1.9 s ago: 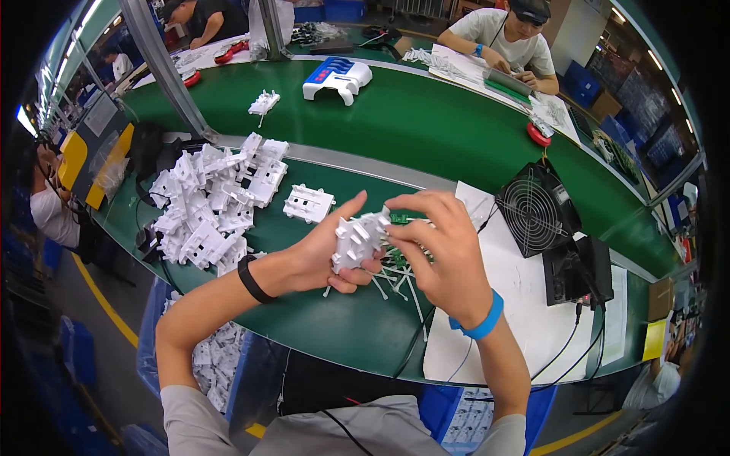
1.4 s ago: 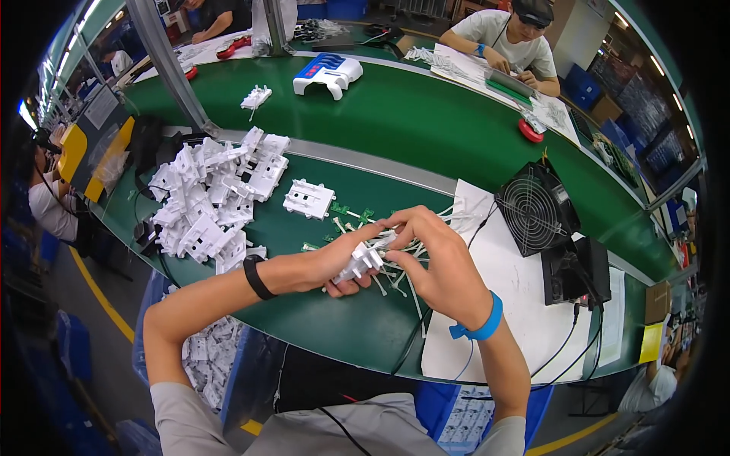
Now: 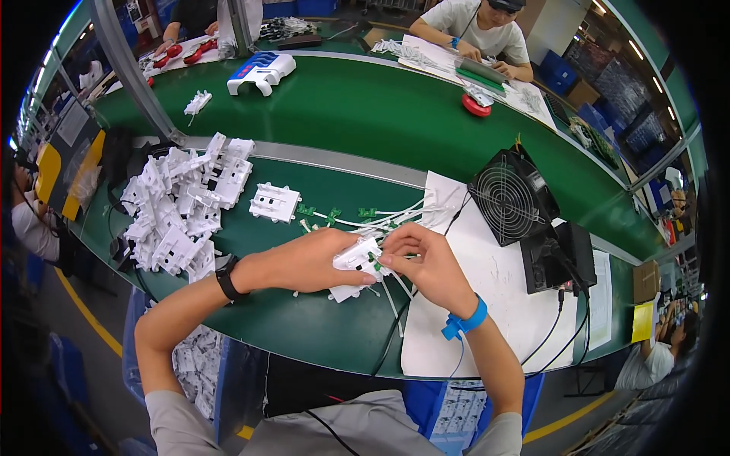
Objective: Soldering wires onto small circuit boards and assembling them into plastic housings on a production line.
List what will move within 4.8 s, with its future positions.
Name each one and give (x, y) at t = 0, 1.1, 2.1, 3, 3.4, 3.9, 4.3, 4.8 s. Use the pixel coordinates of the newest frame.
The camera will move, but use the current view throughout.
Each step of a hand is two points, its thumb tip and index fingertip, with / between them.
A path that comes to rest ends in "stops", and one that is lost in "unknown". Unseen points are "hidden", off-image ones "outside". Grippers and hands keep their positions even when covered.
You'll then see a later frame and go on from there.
white plastic housing: (357, 262) (471, 243) (474, 263) (467, 262) stops
small green circuit board with white wire: (376, 264) (483, 246) (480, 262) stops
black soldering iron: (566, 264) (566, 264) (585, 296) (529, 276) (528, 273) (535, 278) (531, 285) (536, 285)
left hand: (369, 279)/(357, 264) (479, 249)/(460, 235) (474, 273)/(474, 241) (450, 279)/(470, 262) (450, 279)/(471, 262) (448, 276)/(471, 261) (442, 273)/(468, 260) (443, 272)/(470, 260)
right hand: (381, 259)/(380, 255) (469, 273)/(470, 265) (590, 302)/(590, 303) (531, 272)/(531, 276) (532, 268)/(530, 275) (539, 272)/(536, 281) (525, 279)/(525, 286) (531, 281)/(530, 287)

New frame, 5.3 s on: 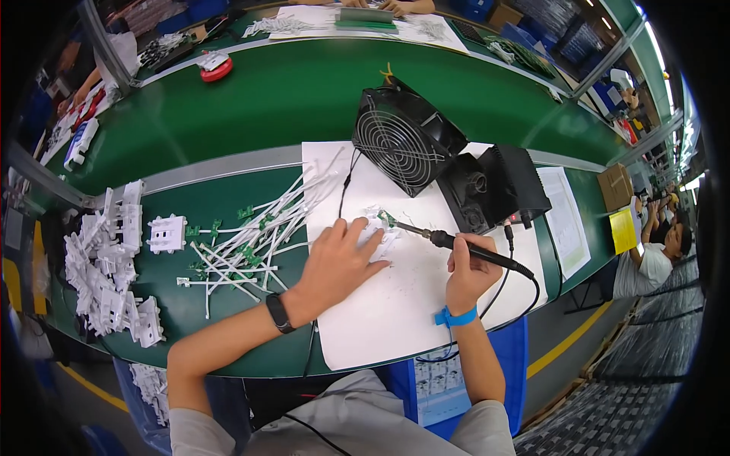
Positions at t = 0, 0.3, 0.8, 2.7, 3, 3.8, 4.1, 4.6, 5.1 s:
white plastic housing: (379, 234) (379, 239) (379, 240) (366, 238) (346, 267) (95, 284) (41, 276) stops
black soldering iron: (454, 243) (439, 252) (428, 249) (507, 186) (496, 180) (499, 236) stops
white plastic housing: (167, 234) (167, 234) (167, 234) (167, 234) (167, 234) (167, 234) (167, 234) (176, 234) (130, 223)
small green circuit board with white wire: hidden hidden hidden hidden hidden hidden hidden (206, 232) (199, 178)
left hand: (380, 264)/(379, 234) (383, 273)/(377, 242) (382, 274)/(375, 243) (394, 273)/(383, 259) (395, 258)/(389, 239) (235, 169)/(194, 127) (213, 163)/(179, 142) (192, 241)/(181, 209) (148, 210)/(132, 197)
right hand: (455, 237)/(460, 236) (436, 246)/(446, 248) (431, 245)/(439, 250) (515, 183)/(513, 194) (483, 171)/(487, 175) (429, 274)/(424, 256) (407, 310)/(399, 295) (207, 236)/(210, 229) (189, 186)/(193, 186)

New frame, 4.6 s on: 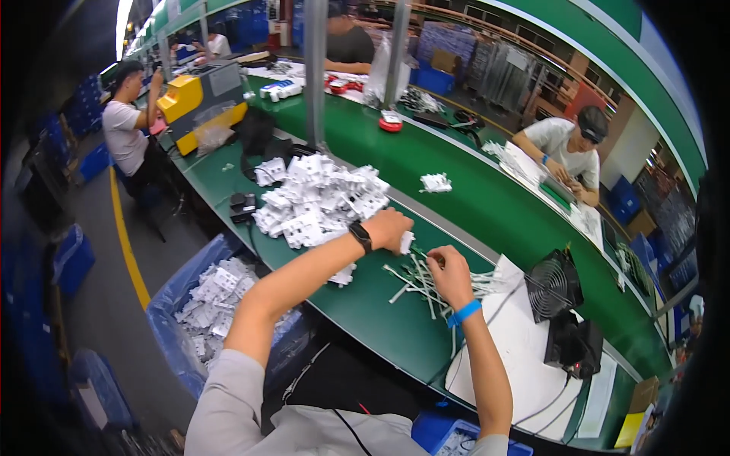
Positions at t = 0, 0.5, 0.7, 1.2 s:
white plastic housing: (401, 241) (404, 208) (411, 212) (436, 219)
small green circuit board with white wire: (429, 258) (453, 228) (488, 212) (454, 235)
left hand: (397, 253)/(404, 229) (413, 213)/(397, 193) (409, 205)/(413, 201) (438, 215)/(435, 209)
right hand: (430, 261)/(432, 258) (444, 226)/(444, 228) (487, 212)/(486, 212) (459, 234)/(454, 232)

